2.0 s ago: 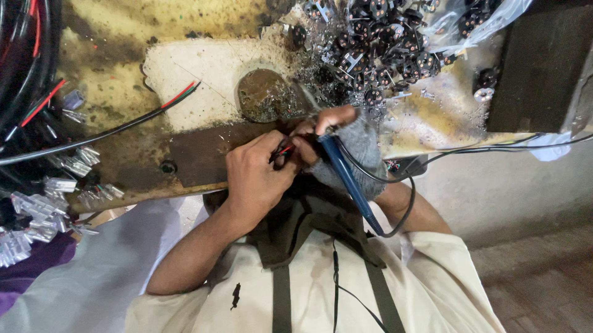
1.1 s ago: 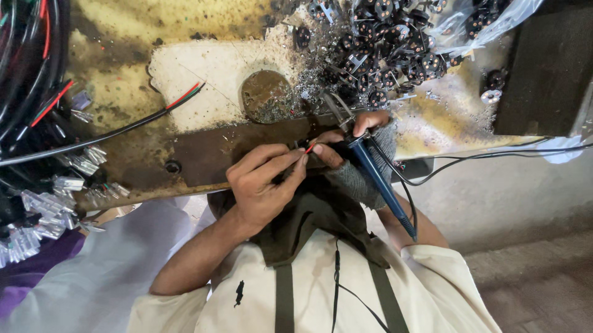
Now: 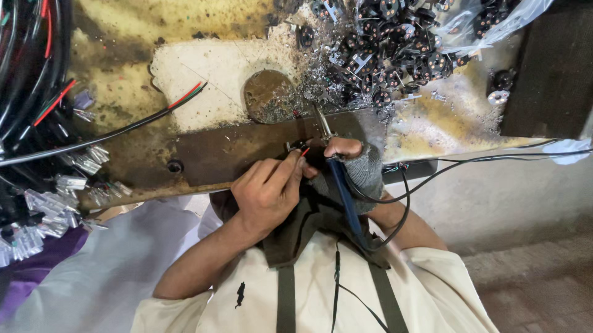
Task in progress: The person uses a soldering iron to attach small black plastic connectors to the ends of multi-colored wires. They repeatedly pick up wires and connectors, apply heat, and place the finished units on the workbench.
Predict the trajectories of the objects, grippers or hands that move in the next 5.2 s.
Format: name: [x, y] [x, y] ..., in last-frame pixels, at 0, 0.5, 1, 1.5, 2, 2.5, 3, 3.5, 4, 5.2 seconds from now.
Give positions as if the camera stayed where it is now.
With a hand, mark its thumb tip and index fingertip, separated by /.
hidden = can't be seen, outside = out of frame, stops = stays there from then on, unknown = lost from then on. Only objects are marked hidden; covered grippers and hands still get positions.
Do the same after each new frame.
blue soldering iron: [338, 178] [341, 180] [369, 198] [360, 209] [362, 206] [362, 207] [364, 205] [364, 157] [378, 163] [381, 142]
black cable with colored wires: [300, 155] [296, 159] [286, 161] stops
left hand: [300, 162]/[297, 151] [294, 160]/[289, 156] stops
right hand: [323, 158]/[312, 163] [314, 161]/[328, 158] [340, 171]/[345, 154] [330, 181]/[338, 180] [334, 181]/[338, 184] [333, 188]/[340, 182] [332, 180]/[334, 181] [330, 125]/[340, 117] [341, 137]/[373, 140] [342, 123]/[372, 95]

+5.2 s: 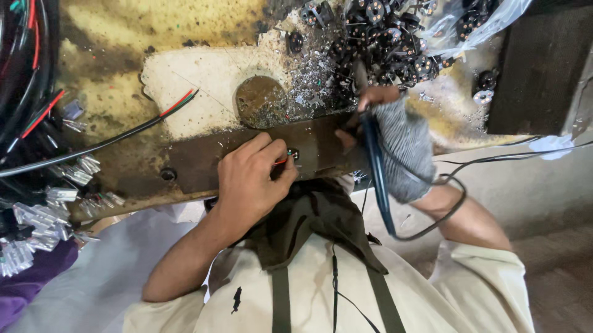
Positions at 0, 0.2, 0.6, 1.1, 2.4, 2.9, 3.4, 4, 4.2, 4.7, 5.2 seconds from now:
blue soldering iron: [372, 143] [340, 175] [344, 168] [341, 172] [352, 169] [358, 168] [354, 168] [334, 181] [352, 184] [360, 201] [353, 203]
black cable with colored wires: [279, 163] [280, 163] [235, 165] hidden hidden hidden hidden hidden hidden hidden hidden
black cable with colored wires: [105, 142] [105, 142] [105, 142] [23, 113] [298, 161] [286, 164] [283, 171] [257, 146] [282, 170] [286, 165] [286, 165]
small black plastic connector: [293, 154] [292, 156] [265, 161] hidden hidden hidden hidden hidden hidden hidden hidden
left hand: [290, 162]/[278, 162] [289, 165]/[279, 162] [222, 175]/[220, 156] [61, 157]/[71, 144] [295, 165]/[289, 155] [288, 165]/[286, 154] [291, 169]/[292, 158] [269, 141]/[260, 142] [298, 165]/[293, 159] [297, 160]/[293, 154] [298, 159]/[295, 153]
right hand: [334, 126]/[362, 98] [306, 157]/[332, 136] [302, 151]/[330, 141] [308, 156]/[336, 144] [307, 161]/[326, 150] [306, 154]/[311, 154] [302, 156]/[306, 156] [297, 162]/[318, 152] [324, 169]/[347, 147] [337, 175]/[347, 171] [337, 171]/[341, 167]

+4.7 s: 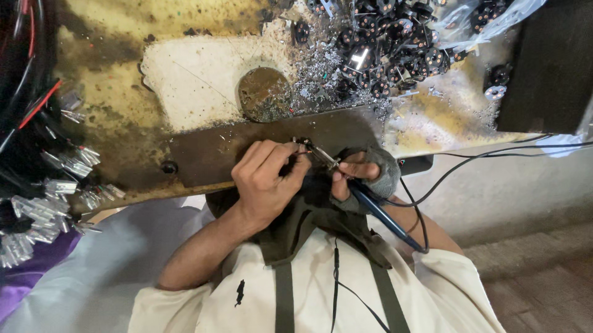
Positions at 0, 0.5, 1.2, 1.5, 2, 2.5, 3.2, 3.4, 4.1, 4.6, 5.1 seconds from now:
blue soldering iron: [363, 196] [355, 198] [352, 203] [360, 201] [367, 193] [378, 189] [336, 166] [355, 166] [358, 166] [360, 166] [337, 176]
black cable with colored wires: [289, 159] [289, 159] [286, 150] [288, 148] [286, 151] [285, 151] [283, 155] [289, 149] [298, 149] [255, 121] [287, 151]
small black plastic connector: [302, 143] [302, 143] [306, 143] [307, 143] [308, 143] [308, 143] hidden hidden [299, 140] [281, 131] [293, 146]
left hand: [300, 154]/[296, 147] [301, 153]/[298, 147] [302, 150]/[294, 148] [303, 150]/[293, 149] [302, 148]/[294, 145] [302, 147]/[294, 146] [301, 150]/[286, 148] [305, 151]/[289, 150] [298, 153]/[293, 149] [268, 104]/[257, 121] [290, 155]/[285, 155]
right hand: [341, 169]/[351, 165] [341, 165]/[345, 162] [335, 174]/[342, 174] [336, 179]/[344, 179] [345, 166]/[355, 163] [355, 165]/[364, 160] [316, 141]/[295, 142] [337, 148]/[346, 143] [310, 143]/[314, 146] [313, 145]/[326, 143] [323, 157]/[322, 159]

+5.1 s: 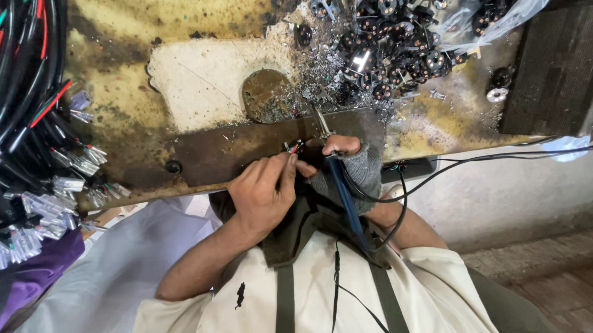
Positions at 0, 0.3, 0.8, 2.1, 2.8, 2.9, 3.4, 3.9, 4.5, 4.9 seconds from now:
blue soldering iron: [339, 178] [338, 177] [343, 178] [361, 207] [368, 197] [360, 207] [370, 201] [374, 171] [370, 159] [345, 169]
right hand: [325, 159]/[325, 161] [323, 153]/[320, 162] [306, 165]/[330, 147] [330, 178]/[335, 180] [341, 174]/[342, 180] [337, 178]/[343, 177] [335, 181]/[343, 177] [335, 157]/[349, 142] [370, 126]/[367, 129] [341, 142]/[332, 129]

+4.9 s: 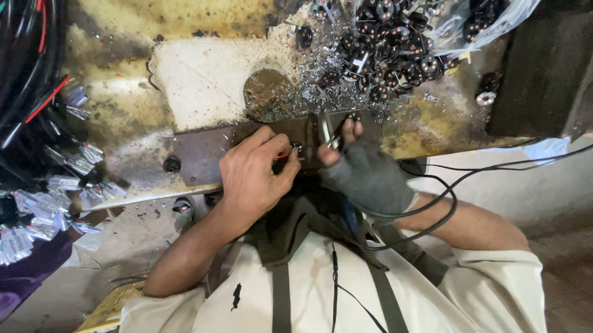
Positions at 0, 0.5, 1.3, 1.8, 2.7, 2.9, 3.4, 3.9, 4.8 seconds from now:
blue soldering iron: [339, 171] [347, 169] [344, 168] [344, 165] [340, 167] [340, 167] [370, 168] [361, 167] [344, 181]
black cable with colored wires: [280, 158] [280, 159] [277, 160] [255, 147] hidden hidden hidden hidden hidden
black cable with colored wires: hidden hidden hidden hidden hidden hidden [240, 188] [300, 163] [270, 156]
small black plastic connector: [353, 117] [314, 148] [311, 146] [308, 144] [302, 142] [303, 141] [304, 146] stops
left hand: [295, 152]/[282, 155] [294, 154]/[283, 153] [291, 152]/[272, 145] [234, 164]/[229, 155] [19, 155]/[18, 134] [65, 150]/[61, 122] [310, 160]/[304, 122] [296, 166]/[293, 158] [283, 151]/[277, 147]
right hand: [335, 145]/[327, 133] [309, 153]/[340, 138] [307, 148]/[338, 134] [305, 142]/[339, 130] [303, 148]/[338, 137] [305, 149]/[338, 139] [327, 152]/[360, 138] [318, 155]/[347, 142] [312, 170]/[335, 142]

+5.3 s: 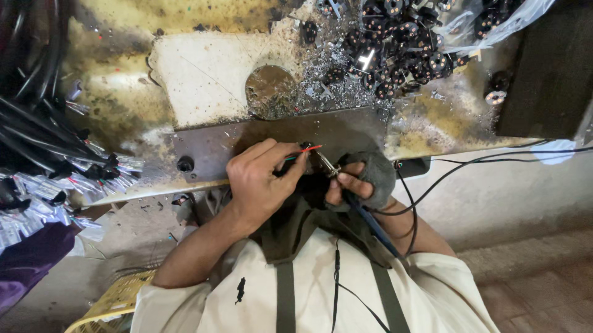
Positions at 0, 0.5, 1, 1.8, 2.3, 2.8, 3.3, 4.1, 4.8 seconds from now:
blue soldering iron: [354, 201] [355, 202] [359, 199] [371, 174] [331, 170] [349, 174] [353, 165] [361, 167] [340, 174]
black cable with colored wires: [291, 156] [290, 151] [293, 151] [292, 150] [287, 156] [287, 152] [295, 153] [267, 138] [292, 163]
small black plastic connector: [307, 147] [307, 146] [308, 146] [308, 144] [305, 141] [302, 137] [299, 133] [290, 147] [296, 146]
left hand: [300, 154]/[295, 148] [303, 151]/[297, 145] [306, 152]/[298, 146] [305, 148]/[297, 144] [296, 154]/[294, 141] [302, 153]/[291, 146] [301, 153]/[293, 146] [281, 127]/[269, 135] [297, 163]/[294, 160]
right hand: [339, 178]/[347, 178] [336, 171]/[345, 167] [348, 176]/[357, 175] [336, 163]/[351, 149] [312, 155]/[323, 145] [325, 153]/[317, 145] [313, 142]/[324, 140] [315, 155]/[334, 146] [306, 166]/[330, 142]

